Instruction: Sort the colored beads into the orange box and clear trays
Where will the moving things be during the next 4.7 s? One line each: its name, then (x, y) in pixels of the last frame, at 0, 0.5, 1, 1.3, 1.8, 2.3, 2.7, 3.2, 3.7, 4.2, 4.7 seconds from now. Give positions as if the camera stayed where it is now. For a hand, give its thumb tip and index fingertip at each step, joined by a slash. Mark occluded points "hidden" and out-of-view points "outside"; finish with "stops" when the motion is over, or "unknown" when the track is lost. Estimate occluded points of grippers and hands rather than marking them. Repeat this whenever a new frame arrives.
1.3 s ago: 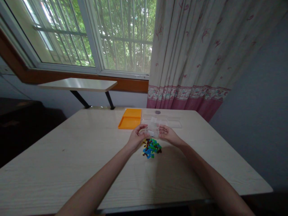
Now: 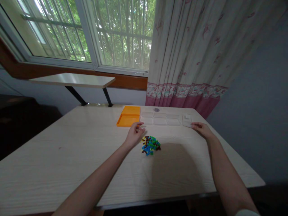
green bead piece: hidden hidden hidden hidden hidden (151, 138) (152, 138) (152, 137) (154, 130) stops
left hand: (145, 129)/(143, 124) (145, 131)/(144, 126) (145, 132)/(146, 128) (143, 131)/(144, 131) (145, 140)/(148, 139) (147, 141)/(150, 139) (150, 141)/(151, 139) (149, 139)/(151, 137) (152, 131)/(154, 130) (153, 132)/(152, 132) (152, 131)/(152, 129)
right hand: (192, 127)/(192, 125) (189, 124)/(187, 124) (189, 125)/(187, 124) (185, 121)/(182, 120) (157, 142)/(153, 141) (156, 140)/(153, 140) (155, 140)/(154, 139) (156, 140)/(154, 136) (158, 131)/(156, 130) stops

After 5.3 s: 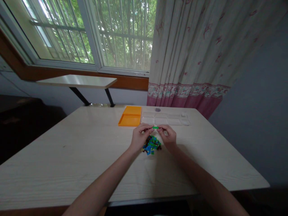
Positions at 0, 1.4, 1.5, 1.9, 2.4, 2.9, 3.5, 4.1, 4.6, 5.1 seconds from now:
green bead piece: (156, 128) (156, 127) (155, 128) (149, 123) (143, 121) (143, 122) stops
green bead piece: hidden hidden hidden hidden hidden hidden (155, 133) (153, 132) (151, 126) (150, 123)
left hand: (153, 130)/(154, 128) (153, 130)/(154, 127) (153, 130)/(154, 127) (147, 125)/(147, 123) (142, 123)/(142, 121) (143, 120)/(143, 119) (153, 134)/(153, 136) (152, 134)/(153, 133) (149, 128)/(149, 126) (148, 126)/(148, 123)
right hand: (159, 130)/(158, 128) (159, 129)/(158, 128) (159, 129)/(157, 127) (157, 131)/(154, 128) (155, 142)/(153, 141) (155, 146)/(155, 144) (157, 134)/(157, 133) (156, 133)/(155, 133) (157, 132)/(155, 129) (157, 134)/(154, 133)

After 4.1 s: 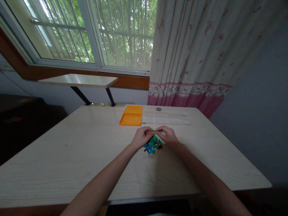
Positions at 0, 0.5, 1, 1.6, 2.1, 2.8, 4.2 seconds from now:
green bead piece: (154, 131) (153, 126) (151, 123) (148, 121) stops
blue bead piece: hidden hidden hidden hidden hidden (154, 135) (147, 121)
left hand: (154, 133)/(154, 132) (150, 127)/(151, 126) (149, 125)/(149, 123) (146, 123)/(146, 122) (148, 120)/(148, 118) (151, 136)/(152, 136) (146, 122)/(146, 120)
right hand: (157, 133)/(156, 132) (158, 131)/(156, 128) (158, 133)/(155, 132) (157, 140)/(156, 138) (157, 139)/(156, 139) (156, 136)/(155, 135) (158, 133)/(157, 132)

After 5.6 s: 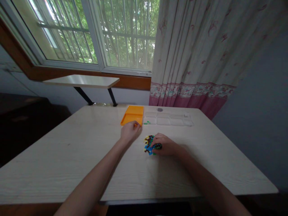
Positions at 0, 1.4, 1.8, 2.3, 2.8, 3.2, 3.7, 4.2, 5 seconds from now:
blue bead piece: hidden (153, 135) (153, 135) (154, 133) (151, 123) (150, 121) (140, 119) (139, 120) (137, 121)
left hand: (140, 125)/(138, 126) (151, 137)/(151, 136) (151, 136)/(152, 136) (151, 135)/(151, 134) (149, 126)/(148, 124) (148, 126)/(147, 123) (140, 122)/(138, 121) (134, 121)/(133, 120) (153, 138)/(152, 138)
right hand: (154, 151)/(151, 149) (155, 136)/(154, 134) (156, 137)/(155, 135) (156, 137)/(155, 134) (165, 138)/(164, 139) (162, 150)/(163, 145) (162, 154)/(163, 147) (162, 152)/(160, 148) (159, 137)/(157, 137)

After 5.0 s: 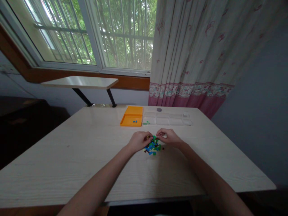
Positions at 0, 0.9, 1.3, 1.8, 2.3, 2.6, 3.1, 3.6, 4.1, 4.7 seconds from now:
dark brown bead piece: (157, 136) (153, 133) (153, 132) (162, 123) (168, 118) (168, 118) (165, 118) (166, 123) stops
left hand: (152, 139)/(152, 138) (152, 135)/(152, 135) (151, 135)/(153, 133) (150, 134)/(150, 133) (149, 134)/(150, 135) (149, 134)/(149, 135) (147, 133)/(147, 133) (142, 134)/(143, 135) (147, 139)/(151, 136) (149, 138)/(151, 138)
right hand: (158, 137)/(157, 137) (155, 136)/(154, 132) (156, 134)/(156, 132) (165, 125)/(165, 124) (171, 121)/(171, 120) (170, 121)/(171, 120) (167, 118)/(167, 118) (164, 129)/(162, 129) (160, 138)/(157, 137) (160, 138)/(157, 138)

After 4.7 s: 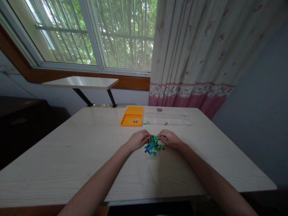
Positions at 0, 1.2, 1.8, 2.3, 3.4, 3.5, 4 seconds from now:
dark brown bead piece: (151, 136) (154, 132) (169, 123) (166, 122) (162, 123) stops
left hand: (150, 138)/(152, 138) (151, 133)/(152, 131) (144, 137)/(148, 137) (144, 136)/(147, 136) (146, 134)/(146, 135) (147, 133)/(147, 133) (152, 135)/(152, 135)
right hand: (160, 138)/(158, 138) (157, 134)/(155, 133) (171, 126)/(170, 124) (169, 124)/(168, 124) (159, 133)/(158, 134) (158, 134)/(156, 135) (155, 136)/(154, 134)

